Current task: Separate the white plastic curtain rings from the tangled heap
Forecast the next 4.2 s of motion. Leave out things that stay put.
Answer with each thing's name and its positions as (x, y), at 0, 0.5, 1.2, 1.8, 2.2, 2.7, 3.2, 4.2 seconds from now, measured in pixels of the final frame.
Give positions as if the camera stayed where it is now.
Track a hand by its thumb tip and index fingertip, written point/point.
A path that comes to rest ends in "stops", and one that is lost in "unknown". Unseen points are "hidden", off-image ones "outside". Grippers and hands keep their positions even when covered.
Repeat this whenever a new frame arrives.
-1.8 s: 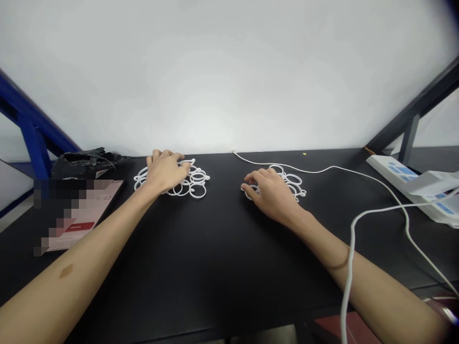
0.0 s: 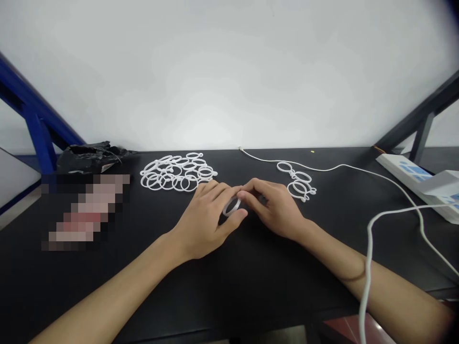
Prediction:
white plastic curtain ring: (232, 205) (231, 202) (226, 194) hidden hidden hidden hidden hidden
white plastic curtain ring: hidden hidden hidden (268, 194) (259, 198) (240, 205) (230, 208) (227, 206)
left hand: (241, 207)/(244, 194) (241, 206)/(242, 195) (231, 201)/(230, 183) (187, 167)/(180, 159) (200, 174)/(202, 167) (231, 207)/(232, 203) (226, 201)/(227, 201) (235, 211)/(229, 200)
right hand: (239, 193)/(243, 200) (239, 195)/(247, 203) (239, 191)/(244, 198) (257, 184)/(264, 181) (256, 186)/(256, 185) (242, 199)/(246, 199) (237, 202)/(243, 204) (235, 199)/(237, 198)

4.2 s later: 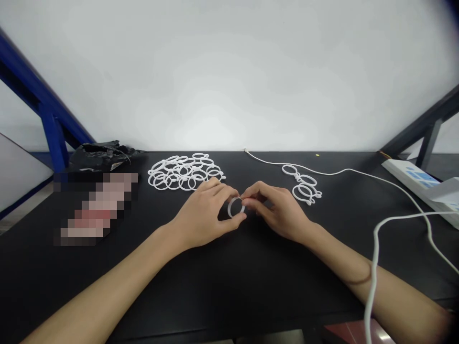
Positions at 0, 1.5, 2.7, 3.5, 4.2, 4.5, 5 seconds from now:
white plastic curtain ring: (236, 207) (191, 192) (188, 197) stops
white plastic curtain ring: (290, 170) (247, 187) (236, 205) (203, 192) (205, 196) stops
white plastic curtain ring: (308, 180) (308, 180) (308, 180) (308, 180) (298, 178) (284, 175) (236, 199)
left hand: (242, 212)/(236, 202) (202, 195)/(202, 180) (246, 219)/(236, 197) (203, 200)/(210, 182) (206, 203)/(211, 184) (210, 205)/(213, 184) (241, 213)/(239, 181)
right hand: (243, 201)/(244, 199) (255, 191)/(253, 192) (244, 197)/(246, 202) (248, 192)/(245, 187) (293, 177)/(296, 175) (281, 178)/(281, 180) (241, 202)/(243, 200)

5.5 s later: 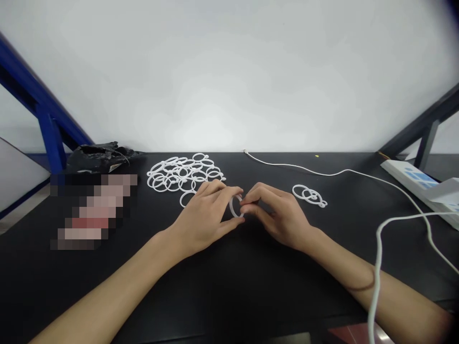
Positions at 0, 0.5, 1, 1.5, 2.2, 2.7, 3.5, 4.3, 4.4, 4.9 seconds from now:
white plastic curtain ring: (237, 206) (197, 194) (189, 199) stops
white plastic curtain ring: (301, 191) (284, 191) (272, 191) (263, 191) (231, 209) (227, 223) (189, 196) (158, 196) (157, 196) (153, 200)
white plastic curtain ring: (313, 197) (313, 197) (313, 197) (313, 197) (313, 197) (313, 197) hidden (268, 186) stops
left hand: (241, 215)/(242, 194) (211, 200)/(211, 185) (189, 196)/(186, 181) (189, 196)/(184, 181) (222, 210)/(221, 209) (225, 214)/(229, 208) (199, 202)/(199, 186) (173, 196)/(170, 183) (173, 195)/(169, 183) (159, 207)/(164, 183)
right hand: (244, 207)/(246, 209) (253, 187)/(253, 181) (285, 186)/(288, 183) (257, 197)/(250, 173) (230, 222)/(221, 190) (233, 215)/(233, 215) (242, 199)/(241, 181) (265, 180)/(271, 174) (266, 180)/(272, 175) (270, 187)/(268, 182)

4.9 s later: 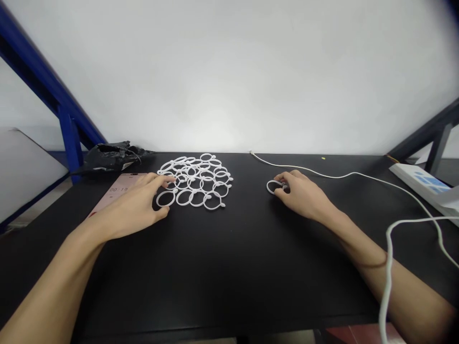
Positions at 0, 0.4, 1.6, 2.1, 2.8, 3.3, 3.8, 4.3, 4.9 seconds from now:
white plastic curtain ring: (275, 187) (275, 191) (251, 215) (245, 211) (175, 183) (174, 184) hidden hidden hidden
left hand: (170, 205)/(175, 182) (168, 202)/(177, 179) (256, 222)/(249, 207) (248, 217)/(245, 203) (183, 186)/(178, 176) (184, 182)/(177, 173) (137, 186)/(119, 170) (124, 175)/(112, 165) (220, 180)/(206, 161)
right hand: (277, 189)/(275, 183) (281, 187)/(275, 187) (251, 209)/(254, 212) (250, 207)/(249, 199) (252, 202)/(248, 200) (252, 202)/(248, 201) (250, 205)/(246, 203) stops

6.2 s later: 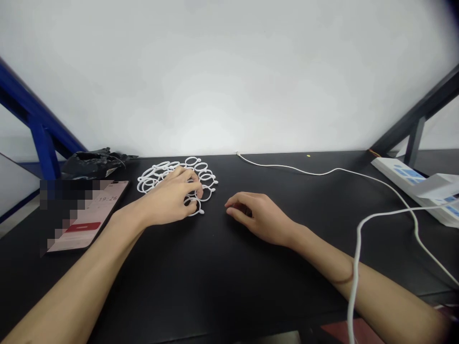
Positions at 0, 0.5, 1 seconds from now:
white plastic curtain ring: (192, 205) (198, 201) (204, 196)
left hand: (195, 202)/(200, 200) (201, 197)/(200, 197) (207, 195)/(207, 197)

